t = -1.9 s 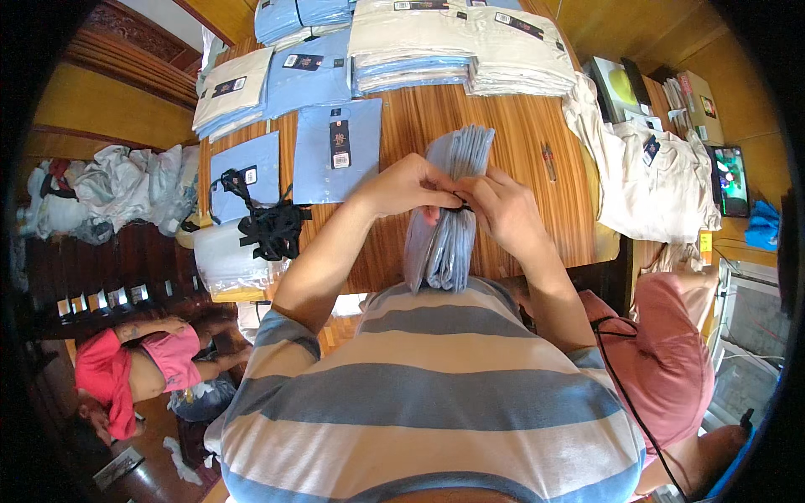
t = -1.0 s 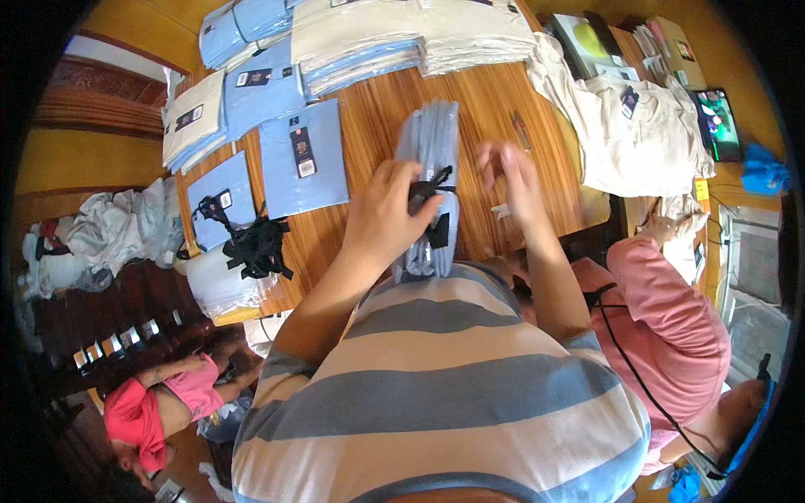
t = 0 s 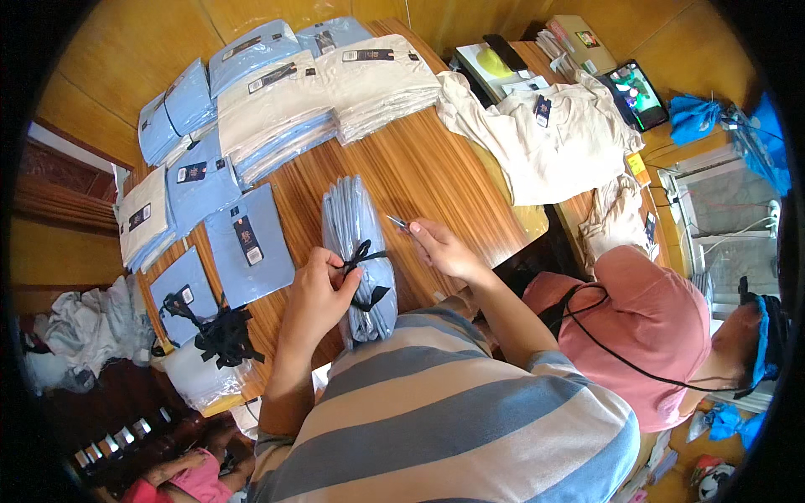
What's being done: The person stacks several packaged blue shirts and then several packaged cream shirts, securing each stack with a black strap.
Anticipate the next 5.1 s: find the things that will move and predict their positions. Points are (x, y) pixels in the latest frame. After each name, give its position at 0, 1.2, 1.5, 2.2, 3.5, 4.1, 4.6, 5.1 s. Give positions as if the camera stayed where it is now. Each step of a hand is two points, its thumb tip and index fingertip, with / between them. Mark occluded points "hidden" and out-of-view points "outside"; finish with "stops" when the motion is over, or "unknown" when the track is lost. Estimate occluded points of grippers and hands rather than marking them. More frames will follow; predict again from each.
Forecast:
tied bundle of packaged blue shirts: (358, 258) (347, 266) (347, 266) (347, 266) (347, 266) (347, 266) (301, 277) (324, 298)
small thread snips: (401, 225) (385, 287) (365, 290) (365, 291) hidden (425, 213) (428, 213) (431, 214)
left hand: (360, 271)/(339, 279) (367, 302)/(372, 315) (370, 302)/(373, 320) (371, 299)/(376, 318) (364, 298)/(368, 318) (328, 401)/(322, 402) (305, 338)/(305, 319) (284, 306)/(274, 298)
right hand: (412, 226)/(403, 239) (380, 275)/(399, 299) (365, 280)/(381, 302) (359, 277)/(381, 304) (367, 295)/(386, 316) (412, 233)/(427, 201) (305, 234)/(309, 198) (363, 250)/(380, 238)

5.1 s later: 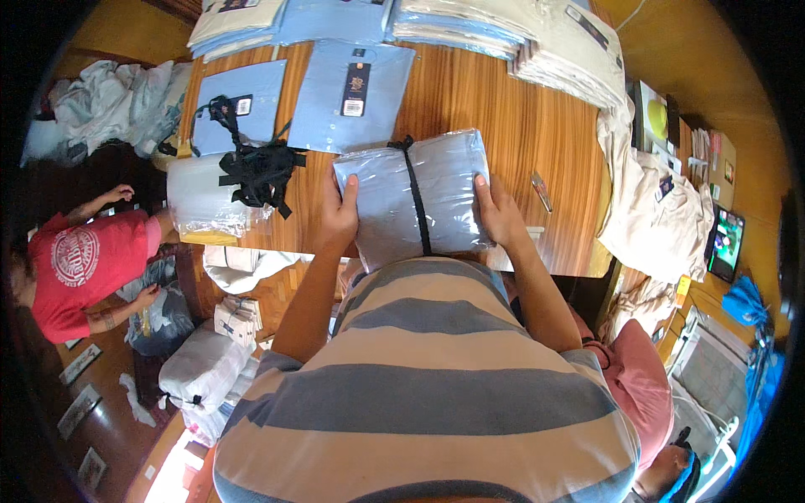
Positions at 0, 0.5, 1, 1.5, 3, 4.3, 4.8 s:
tied bundle of packaged blue shirts: (414, 199) (418, 185) (418, 177) (420, 181) (437, 194) (457, 206) (454, 199)
left hand: (351, 175)/(341, 158) (412, 220)/(410, 176) (412, 232)/(410, 187) (405, 214)/(391, 169) (414, 218)/(405, 172) (404, 201)/(393, 178) (403, 204)/(385, 156)
right hand: (473, 178)/(485, 176) (422, 200)/(424, 158) (423, 206)/(424, 164) (432, 193)/(435, 152) (453, 202)/(476, 164) (521, 187)/(510, 185) (508, 210)/(506, 203)

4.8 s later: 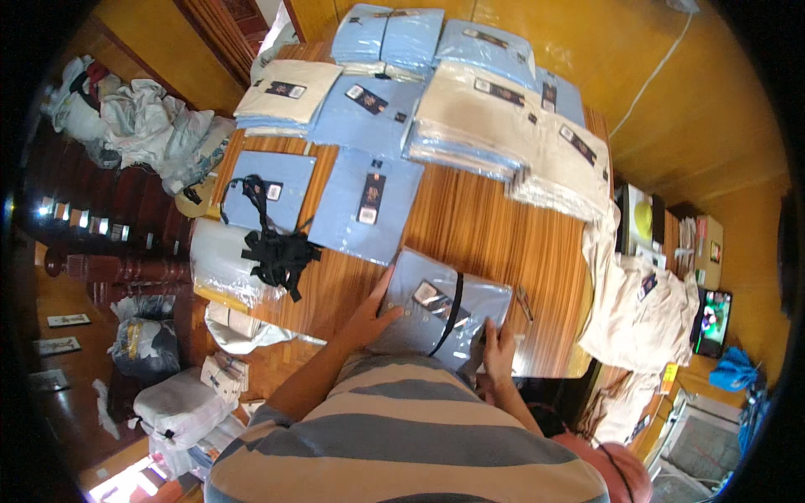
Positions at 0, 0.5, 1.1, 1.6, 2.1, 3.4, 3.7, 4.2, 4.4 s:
tied bundle of packaged blue shirts: (443, 309) (381, 41) (388, 18) (386, 11) stops
pile of black straps: (280, 258) (280, 258) (280, 258) (280, 258) (280, 258) (280, 258) (277, 262) (220, 237) (253, 247)
left hand: (399, 309)/(388, 265) (325, 29)/(323, 10) (342, 26)/(313, 35) (372, 7)/(351, 54) (386, 58)/(369, 64) (374, 271)/(369, 237) (318, 267)/(307, 250) (228, 222)/(221, 219) (266, 242)/(255, 223)
right hand: (491, 319)/(492, 312) (444, 38)/(468, 19) outside (441, 11)/(457, 7) (447, 320)/(452, 308) (434, 233)/(429, 231) (402, 251)/(404, 252) (414, 250)/(411, 254) (404, 251)/(408, 258)

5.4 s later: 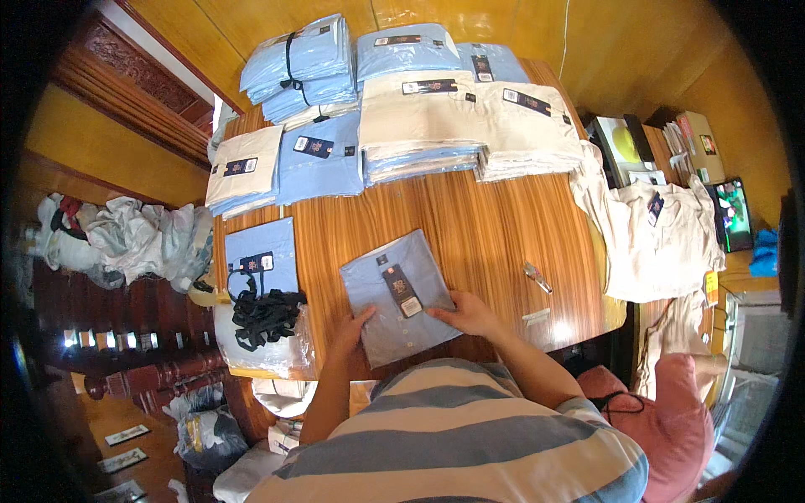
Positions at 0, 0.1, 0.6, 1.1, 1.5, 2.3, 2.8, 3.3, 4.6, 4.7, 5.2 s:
small stack of packaged blue shirts: (407, 50) (407, 50) (407, 50) (407, 50) (407, 50) (389, 54) (382, 52) (394, 23) (402, 295) stops
left hand: (372, 307)/(374, 310) (368, 314)/(370, 317) (382, 314)/(380, 323) (386, 312)/(384, 321) (391, 315)/(387, 325) (392, 319)/(388, 331) (392, 319)/(388, 334) (390, 314)/(390, 324) (381, 318)/(367, 302) (381, 317)/(366, 299) (382, 326)/(366, 306)
right hand: (435, 313)/(441, 303) (439, 284)/(449, 274) (404, 107)/(407, 85) (422, 162)/(401, 127) (425, 78)/(402, 55) (426, 71)/(395, 52) (420, 46)/(408, 38) (452, 6)/(433, 3) (448, 56)/(452, 57) (446, 48)/(458, 53) (424, 74)/(447, 69)

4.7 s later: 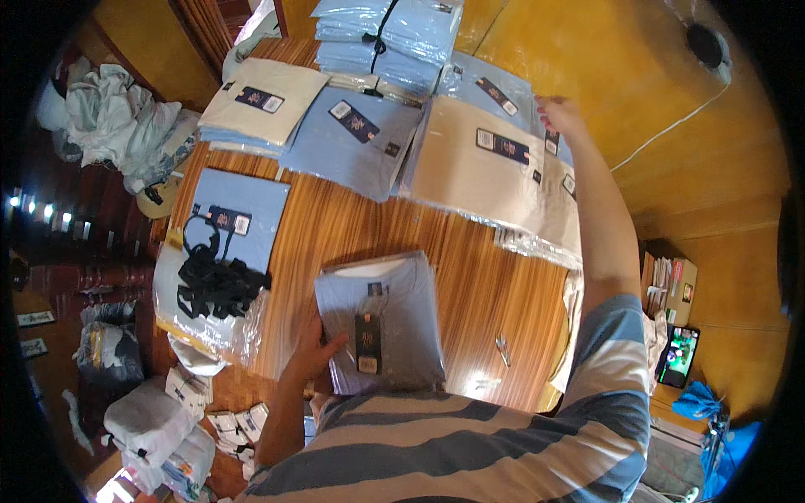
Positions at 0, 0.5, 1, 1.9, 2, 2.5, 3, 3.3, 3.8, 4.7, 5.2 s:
small thread snips: (502, 350) (502, 350) (502, 350) (502, 350) (502, 350) (497, 335) (530, 312) (535, 311) (535, 302) (544, 305) (544, 305)
small stack of packaged blue shirts: (380, 326) (376, 327) (381, 324) (372, 318) (368, 317) (322, 304) (321, 306) (318, 301) (322, 304) (327, 315) (329, 326)
packaged blue shirt: (488, 91) (478, 87) (497, 90) (483, 309) (462, 315) (440, 305) (440, 305) (440, 304) (446, 329) (467, 364) (484, 399)
packaged blue shirt: (377, 328) (374, 330) (378, 328) (372, 324) (368, 323) (318, 308) (316, 310) (313, 305) (318, 311) (323, 323) (322, 332)
left hand: (346, 335)/(334, 308) (343, 342)/(329, 312) (345, 338)/(334, 309) (355, 327)/(343, 305) (354, 324)/(344, 302) (294, 309)/(296, 285) (289, 320)/(267, 284) (282, 316)/(265, 287) (290, 321)/(272, 288) (299, 329)/(272, 301) (296, 332)/(263, 304)
right hand: (532, 98)/(538, 108) (489, 104)/(509, 110) (523, 89)/(538, 96) (501, 350)/(506, 342) (474, 350)/(477, 342) (483, 361)/(495, 355) (506, 309)/(520, 305) (460, 319)/(479, 311) (507, 319)/(528, 302) (483, 336)/(503, 317) (506, 341)/(519, 330)

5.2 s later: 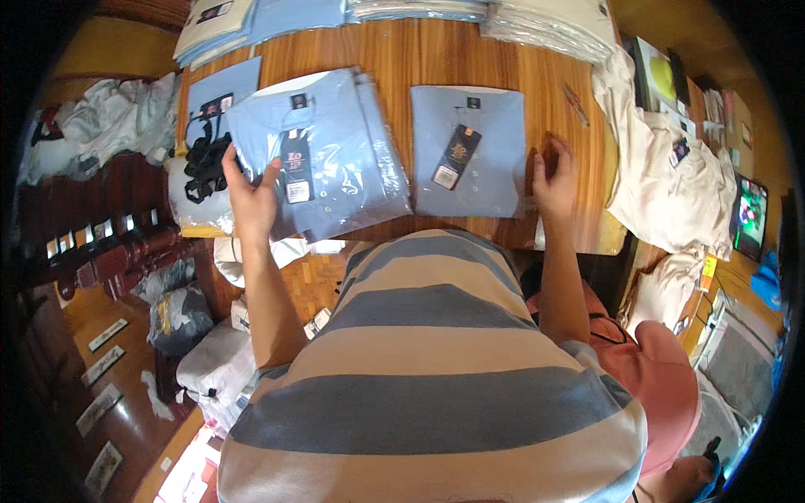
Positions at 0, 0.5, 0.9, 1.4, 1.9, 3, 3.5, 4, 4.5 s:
small stack of packaged blue shirts: (322, 156) (324, 154) (342, 152) (342, 152) (342, 152) (342, 152) (342, 152) hidden hidden
packaged blue shirt: (308, 156) (314, 151) (367, 122) (605, 109) (478, 149) hidden hidden hidden hidden
packaged blue shirt: hidden hidden hidden (337, 160) (332, 161) (480, 149) (476, 150) (485, 155) hidden
packaged blue shirt: hidden hidden hidden hidden hidden (339, 151) (331, 150) (315, 131) (469, 144)
left hand: (277, 159)/(242, 142) (280, 150)/(243, 125) (324, 111)/(280, 74) (298, 153)/(263, 137) (298, 187)/(292, 199) (313, 160)/(278, 146) (295, 172)/(285, 179) (267, 143)/(259, 140) (341, 122)/(313, 87)
right hand: (541, 156)/(556, 141) (515, 144)/(529, 130) (506, 113)/(502, 97) (650, 95)/(656, 73) (512, 154)/(517, 149) (513, 160)/(534, 159) (513, 158)/(536, 155) (472, 151)/(505, 101) (522, 153)/(530, 160)

